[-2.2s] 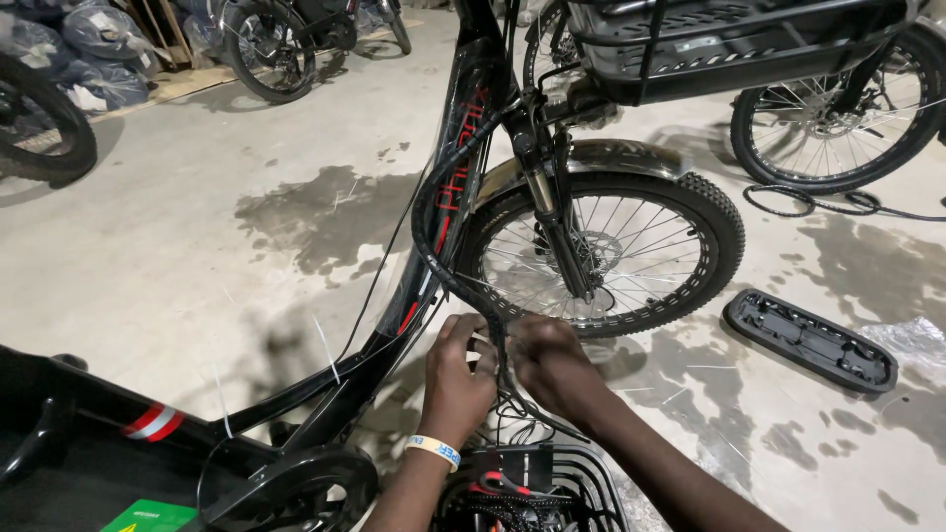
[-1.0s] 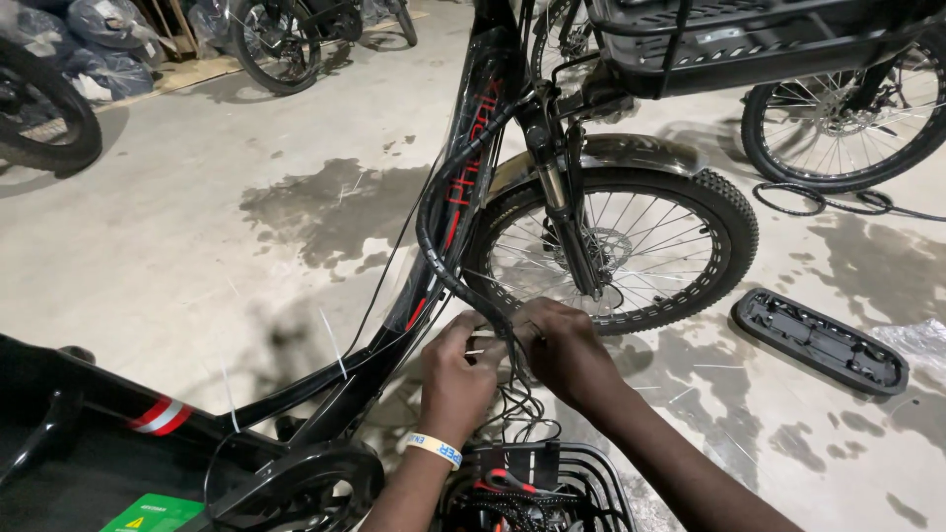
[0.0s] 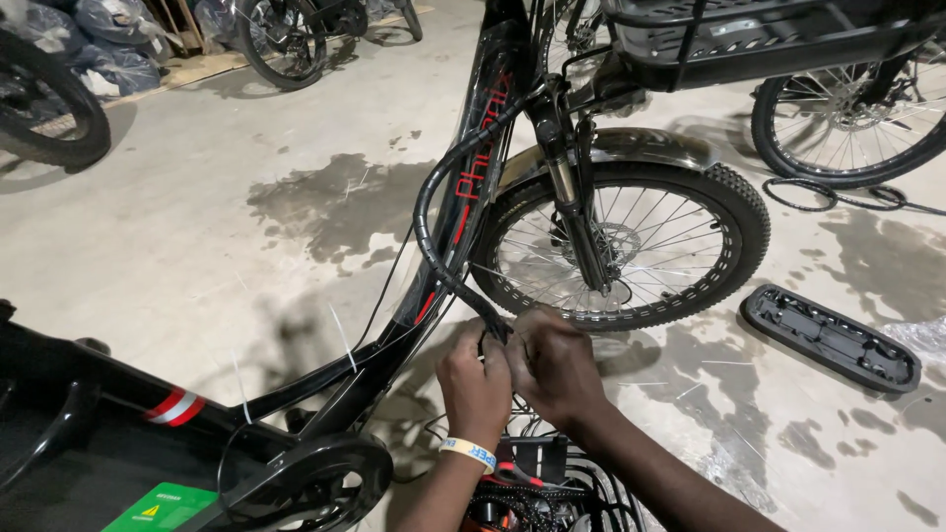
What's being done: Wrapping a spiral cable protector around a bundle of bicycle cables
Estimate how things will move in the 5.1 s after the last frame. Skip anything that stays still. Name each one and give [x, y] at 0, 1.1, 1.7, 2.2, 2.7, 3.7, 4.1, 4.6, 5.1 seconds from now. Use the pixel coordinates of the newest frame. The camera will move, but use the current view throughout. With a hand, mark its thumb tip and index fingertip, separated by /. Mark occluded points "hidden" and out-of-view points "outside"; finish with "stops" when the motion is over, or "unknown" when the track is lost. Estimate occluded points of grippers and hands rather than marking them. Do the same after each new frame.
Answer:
black spiral-wrapped cable bundle: [435, 262] [435, 279] [461, 279] [442, 273] [433, 274] [439, 276] [438, 269] [444, 277] [446, 248]
left hand: [490, 342]/[495, 324] [501, 359]/[515, 351] [488, 359]/[497, 359] [498, 353]/[500, 352] [497, 346]/[502, 344] [510, 366]/[516, 354] [511, 360]/[532, 344] [526, 342]/[540, 344] [500, 322]/[507, 322]
right hand: [515, 343]/[514, 344] [506, 349]/[508, 342] [519, 351]/[514, 342] [514, 343]/[515, 353] [512, 336]/[525, 357] [511, 347]/[509, 340] [519, 333]/[522, 327] [517, 331]/[516, 328] [515, 320]/[519, 330]

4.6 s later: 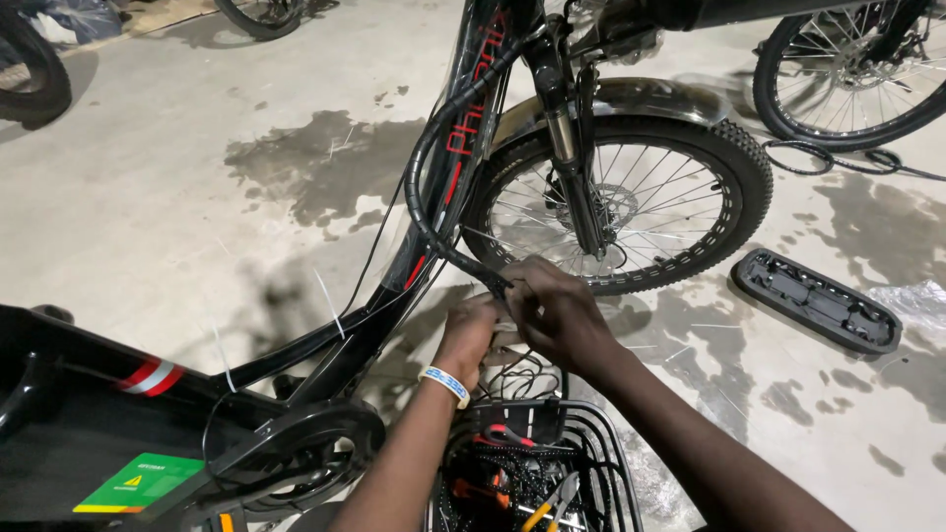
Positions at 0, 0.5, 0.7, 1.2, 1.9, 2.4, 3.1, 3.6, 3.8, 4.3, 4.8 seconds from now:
black spiral-wrapped cable bundle: [432, 239] [434, 209] [450, 213] [417, 215] [423, 211] [438, 202] [464, 205] [474, 207] [470, 209] [466, 204] [455, 210]
left hand: [518, 307]/[532, 309] [491, 286]/[498, 287] [484, 302]/[489, 278] [489, 288]/[498, 280] [502, 299]/[511, 295] [492, 294]/[505, 288] [508, 307]/[513, 296] [505, 314]/[511, 302] [503, 308]/[509, 300] [503, 304]/[511, 292] [503, 299]/[507, 290]
right hand: [508, 296]/[507, 292] [506, 285]/[510, 294] [509, 286]/[499, 275] [497, 277]/[506, 308] [512, 282]/[499, 273] [514, 277]/[502, 274] [526, 291]/[521, 288] [527, 306]/[520, 295] [523, 298]/[522, 291] [532, 302]/[520, 292] [522, 292]/[516, 283]

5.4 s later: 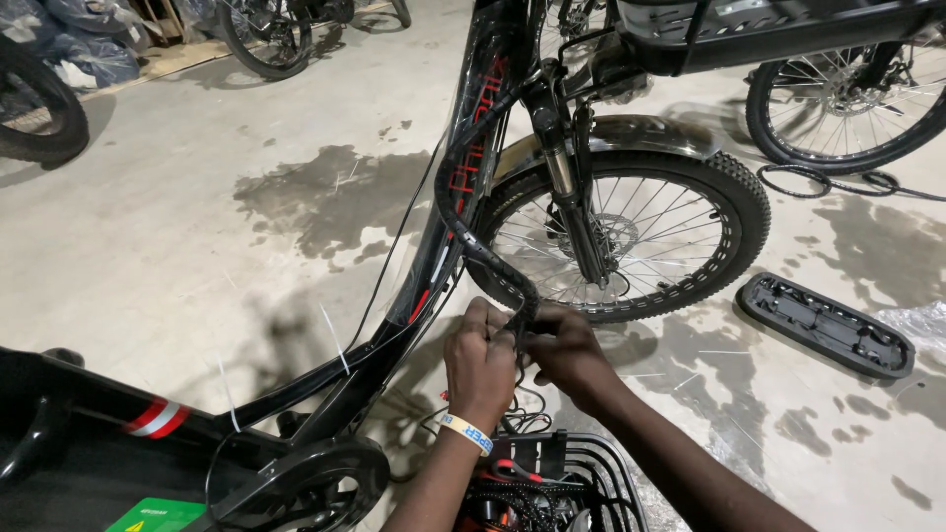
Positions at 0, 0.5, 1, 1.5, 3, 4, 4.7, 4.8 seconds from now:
black spiral-wrapped cable bundle: [467, 238] [427, 261] [414, 268] [430, 256] [435, 263] [434, 258] [445, 237] [442, 236]
left hand: [498, 338]/[502, 329] [493, 335]/[496, 318] [476, 333]/[489, 329] [490, 328]/[500, 322] [518, 326]/[514, 327] [535, 348]/[542, 349] [500, 333]/[516, 314] [500, 330]/[514, 325]
right hand: [522, 339]/[513, 333] [518, 340]/[518, 345] [505, 355]/[519, 370] [507, 325]/[513, 335] [512, 326]/[513, 326] [519, 320]/[522, 327] [522, 320]/[515, 320] [522, 329]/[517, 319]

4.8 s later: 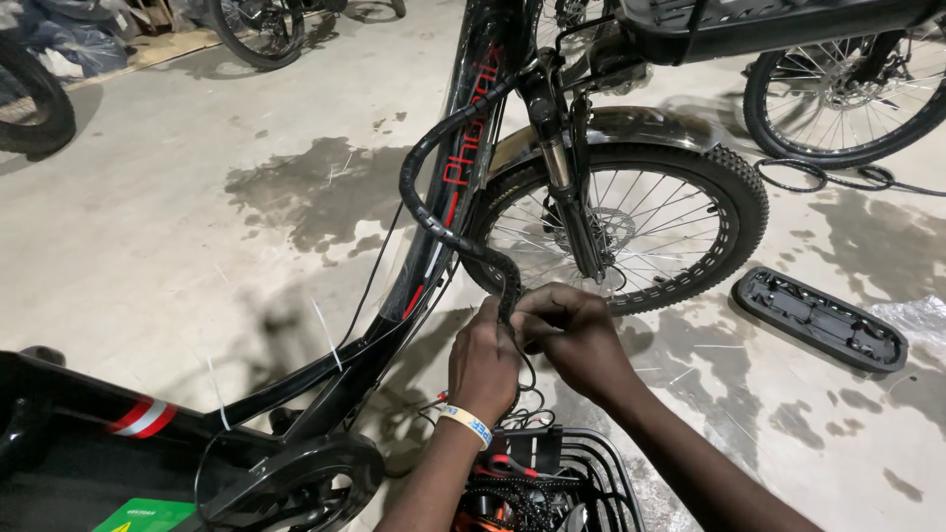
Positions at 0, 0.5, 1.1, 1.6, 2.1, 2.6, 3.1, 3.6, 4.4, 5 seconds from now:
black spiral-wrapped cable bundle: [438, 229] [448, 232] [455, 230] [448, 241] [478, 208] [501, 169] [488, 183] [505, 168] [506, 183] [480, 194]
left hand: [496, 324]/[510, 319] [524, 320]/[531, 302] [508, 323]/[530, 332] [525, 351]/[557, 315] [517, 340]/[547, 321] [509, 315]/[527, 310] [493, 303]/[509, 305] [504, 307]/[525, 293] [524, 309]/[540, 302] [495, 316]/[503, 297]
right hand: [519, 324]/[514, 313] [520, 306]/[520, 296] [525, 298]/[534, 318] [528, 302]/[519, 297] [560, 278]/[546, 273] [557, 273]/[552, 274] [521, 312]/[531, 302] [532, 295]/[544, 288] [529, 308]/[553, 304] [506, 340]/[502, 314]

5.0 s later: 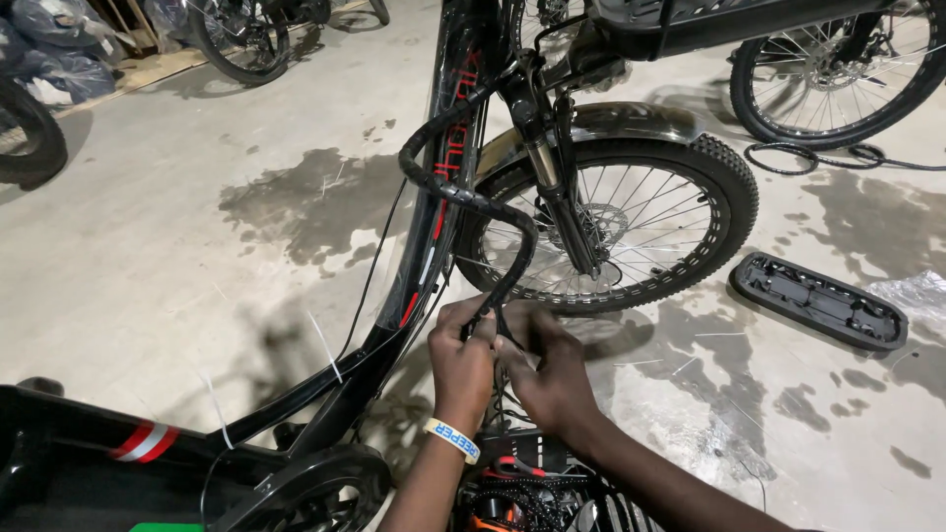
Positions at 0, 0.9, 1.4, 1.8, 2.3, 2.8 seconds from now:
black spiral-wrapped cable bundle: [466, 198] [484, 170] [467, 178] [453, 174] [469, 166] [490, 173]
left hand: [489, 317]/[496, 298] [506, 324]/[524, 314] [501, 331]/[519, 295] [513, 320]/[516, 297] [500, 320]/[501, 297] [499, 331]/[512, 299]
right hand: [499, 341]/[495, 315] [515, 317]/[520, 313] [513, 310]/[519, 306] [507, 309]/[522, 314] [514, 320]/[517, 315] [515, 320]/[520, 316]

